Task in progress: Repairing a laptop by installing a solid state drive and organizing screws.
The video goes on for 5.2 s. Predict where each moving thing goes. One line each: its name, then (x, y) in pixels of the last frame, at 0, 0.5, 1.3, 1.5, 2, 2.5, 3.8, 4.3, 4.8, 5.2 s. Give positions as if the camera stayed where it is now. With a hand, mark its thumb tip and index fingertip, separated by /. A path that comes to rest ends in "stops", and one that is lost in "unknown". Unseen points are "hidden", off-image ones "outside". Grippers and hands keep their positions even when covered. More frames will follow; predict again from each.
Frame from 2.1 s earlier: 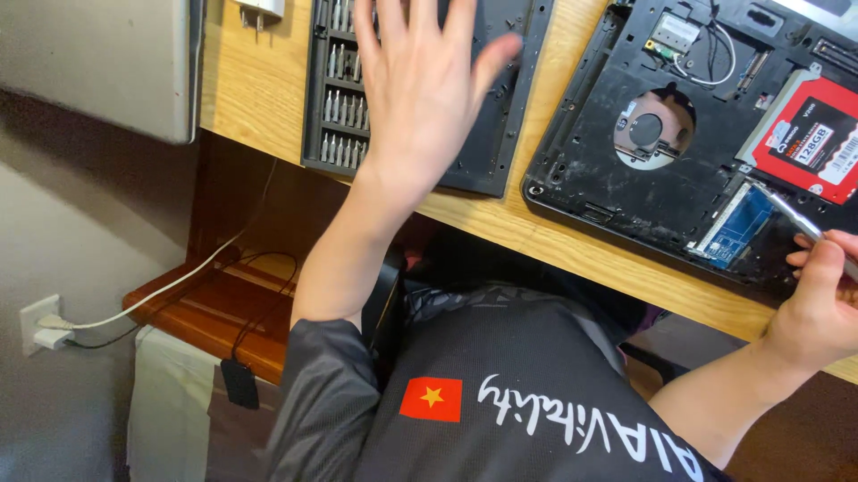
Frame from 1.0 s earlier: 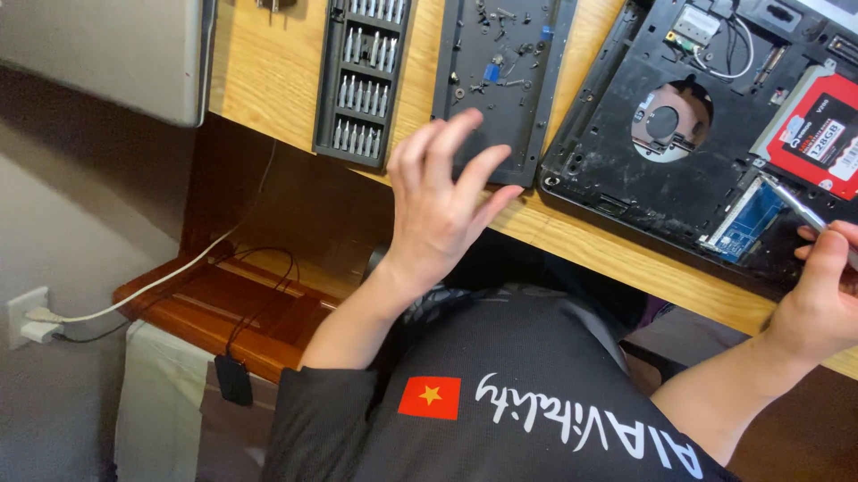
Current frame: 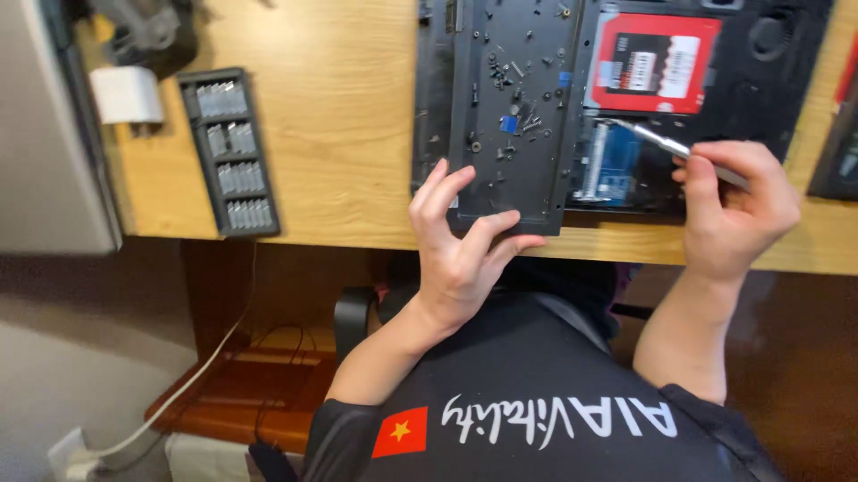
black screw tray: (516, 107) (530, 100) (548, 113) (548, 115) (547, 103) (550, 109) (537, 105) stops
silver precision screwdriver: (681, 150) (715, 166) (652, 218) (641, 223) (638, 205) (628, 202) hidden hidden hidden hidden
small steel screwdriver bit: (614, 122) (638, 131) (566, 213) (557, 221) (553, 206) (566, 210) hidden hidden hidden hidden
left hand: (536, 238)/(508, 217) (540, 235)/(495, 180) (545, 233)/(508, 162) (541, 235)/(506, 165) (544, 235)/(511, 165) (552, 242)/(540, 178) (337, 244)/(331, 252) (324, 199)/(309, 183) (367, 199)/(344, 184) (422, 192)/(416, 171)
right hand: (697, 152)/(705, 151) (715, 161)/(763, 153) (640, 213)/(651, 198) (630, 220)/(637, 208) (630, 201)/(635, 195) (632, 201)/(625, 194) (690, 261)/(683, 259) (657, 221)/(674, 215) (671, 220)/(688, 211) (595, 191)/(607, 167)

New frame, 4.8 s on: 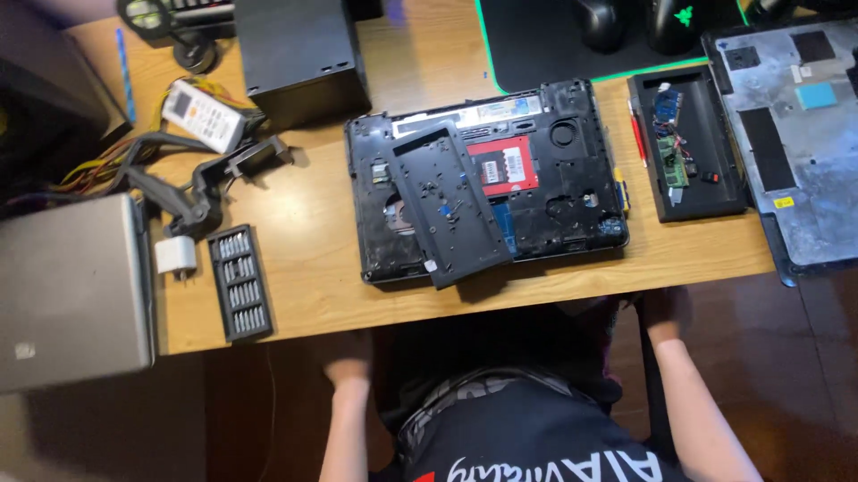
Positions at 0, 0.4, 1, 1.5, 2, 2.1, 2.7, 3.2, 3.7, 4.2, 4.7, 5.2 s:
silver precision screwdriver: hidden hidden (522, 346) (584, 234) (532, 198) (534, 189) (517, 191) (512, 200) (516, 199) (514, 200) (519, 188) (526, 180)
small steel screwdriver bit: hidden hidden hidden (537, 255) (485, 233) (486, 228) (468, 220) (463, 224) (467, 221) (465, 220) (468, 209) (472, 201)
left hand: (364, 318)/(346, 310) (407, 302)/(401, 289) (401, 320)/(396, 311) (412, 275)/(414, 270) (424, 247)/(419, 225) (422, 248)/(421, 232) (411, 225)/(407, 219) (412, 226)/(412, 214) (408, 211)/(406, 204) (399, 203)/(399, 193) (423, 207)/(421, 198) (424, 192)/(412, 188)
right hand: (638, 291)/(650, 281) (569, 285)/(572, 264) (530, 355)/(526, 351) (567, 230)/(556, 238) (518, 205)/(512, 208) (519, 196)/(512, 200) (503, 198)/(492, 202) (498, 206)/(487, 210) (499, 204)/(490, 209) (496, 207)/(489, 210) (501, 192)/(493, 197) (509, 181)/(505, 190)

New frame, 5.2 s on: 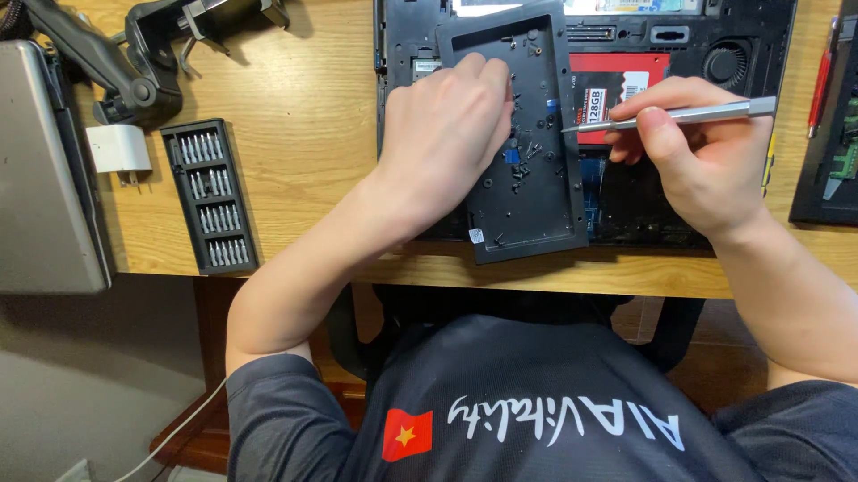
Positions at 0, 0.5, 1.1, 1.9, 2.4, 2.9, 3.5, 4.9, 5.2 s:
black screw tray: (523, 131) (523, 131) (523, 131) (522, 125) (520, 124) (517, 131) (457, 141) (315, 171) (315, 171)
silver precision screwdriver: (674, 116) (674, 118) (773, 128) (622, 173) (604, 173) (594, 167) (531, 173) (585, 207) (649, 191)
small steel screwdriver bit: (570, 130) (570, 132) hidden hidden hidden hidden hidden (505, 241) (559, 203)
tiny screw: hidden (537, 140) hidden hidden (503, 215) (505, 214) (452, 207) hidden hidden
left hand: (500, 102)/(485, 92) (533, 133)/(535, 158) (488, 123)/(484, 155) (486, 192)/(476, 190) (496, 209)/(482, 206) (493, 218)/(488, 209) (447, 213)/(441, 210) (473, 260)/(455, 247) (410, 221)/(385, 220)
right hand: (646, 112)/(627, 123) (644, 116)/(626, 124) (773, 103)/(726, 132) (607, 183)/(617, 182) (583, 184)/(602, 182) (570, 180)/(594, 170) (505, 193)/(546, 197) (567, 216)/(551, 207) (649, 193)/(636, 195)

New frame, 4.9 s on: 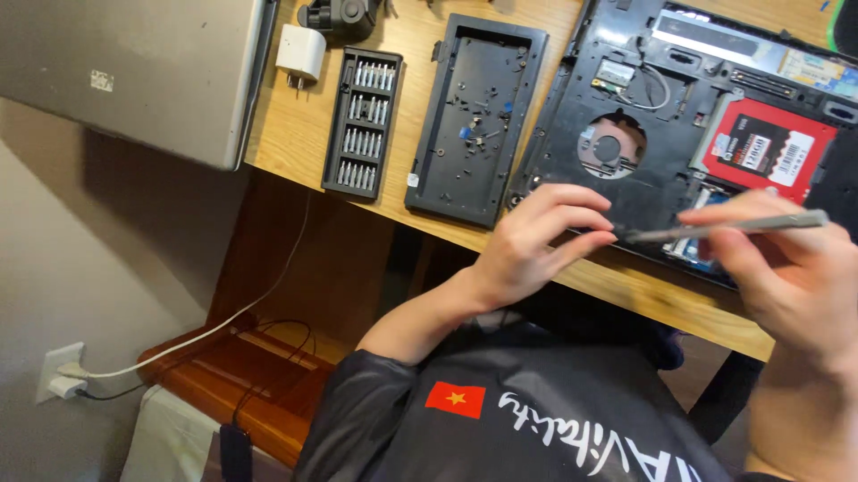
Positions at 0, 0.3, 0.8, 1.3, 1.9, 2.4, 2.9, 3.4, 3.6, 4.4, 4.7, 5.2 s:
silver precision screwdriver: (728, 228) (771, 243) (778, 242) (792, 249) (739, 313) (696, 309) (717, 322) (783, 255) (776, 243) (786, 233) (784, 224) (779, 234)
small steel screwdriver bit: (625, 238) (670, 229) (681, 225) (688, 229) (654, 290) (646, 276) (629, 263) (582, 194) (563, 166) (488, 55) (454, 48) (396, 37)
left hand: (602, 241)/(596, 220) (554, 185)/(539, 173) (478, 46)/(467, 41) (472, 43)/(467, 39) (667, 310)/(690, 292) (641, 281)/(654, 274) (622, 261)/(627, 257) (483, 79)/(472, 62) (495, 26)/(484, 16) (393, 95)/(388, 81) (501, 18)/(497, 18) (399, 46)/(387, 55)
right hand: (706, 230)/(688, 220) (771, 245)/(753, 244) (785, 247)/(769, 245) (794, 247)/(774, 248) (733, 316)/(711, 299) (697, 320)/(690, 298) (698, 318)/(701, 302) (790, 265)/(789, 256) (786, 255)/(786, 246) (803, 245)/(796, 237) (796, 240)/(793, 234) (791, 245)/(786, 237)

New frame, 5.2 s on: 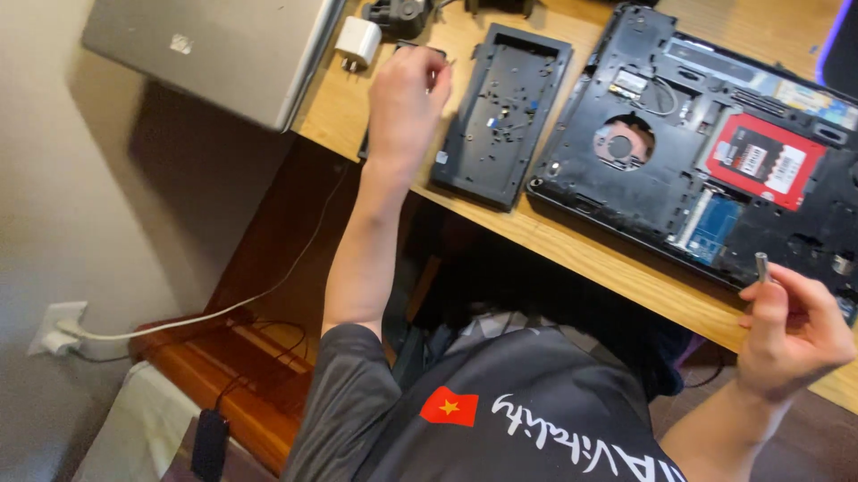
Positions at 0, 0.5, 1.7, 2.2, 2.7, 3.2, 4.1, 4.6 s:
silver precision screwdriver: (763, 270) (750, 272) (775, 303) (809, 276) (711, 350) (702, 350) (770, 347) (764, 332)
black screwdriver bit holder: (382, 114) (397, 106) (775, 271) (740, 284) (694, 241) (693, 244) (463, 77) (430, 101)
left hand: (450, 72)/(440, 78) (397, 111)/(390, 116) (718, 311)/(745, 253) (704, 333)/(727, 285) (667, 288)/(683, 258) (669, 293)/(686, 264) (470, 123)/(465, 75) (413, 115)/(396, 93)
right hand: (774, 279)/(769, 274) (758, 283)/(754, 278) (761, 309)/(754, 263) (794, 288)/(786, 252) (691, 353)/(718, 318) (688, 361)/(718, 322) (755, 330)/(772, 319) (746, 313)/(762, 299)

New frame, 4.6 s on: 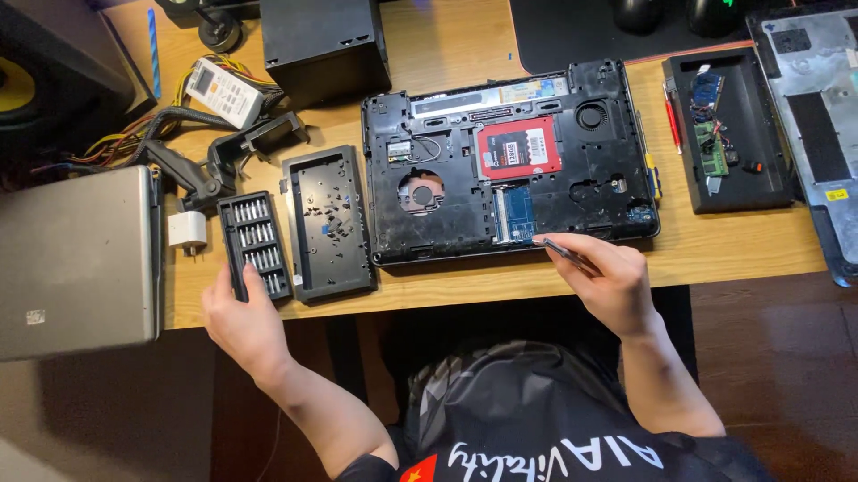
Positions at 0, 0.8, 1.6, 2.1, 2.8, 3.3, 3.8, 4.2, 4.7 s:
silver precision screwdriver: (570, 256) (548, 285) (538, 281) (560, 282) (563, 291) (559, 301) (559, 302) (563, 291) (564, 283)
small steel screwdriver bit: hidden (516, 291) (505, 281) hidden hidden hidden hidden (535, 293) (535, 282)
left hand: (247, 268)/(225, 261) (510, 297)/(508, 281) (499, 293)/(493, 275) (493, 298)/(496, 284) (513, 307)/(512, 292) (507, 314)/(508, 297) (509, 318)/(509, 301) (444, 303)/(441, 276) (328, 280)/(320, 273)
right hand: (552, 250)/(550, 235) (533, 287)/(530, 275) (537, 284)/(525, 272) (540, 288)/(530, 275) (547, 296)/(537, 282) (553, 310)/(544, 290) (552, 316)/(543, 294) (557, 302)/(549, 284) (554, 290)/(549, 276)

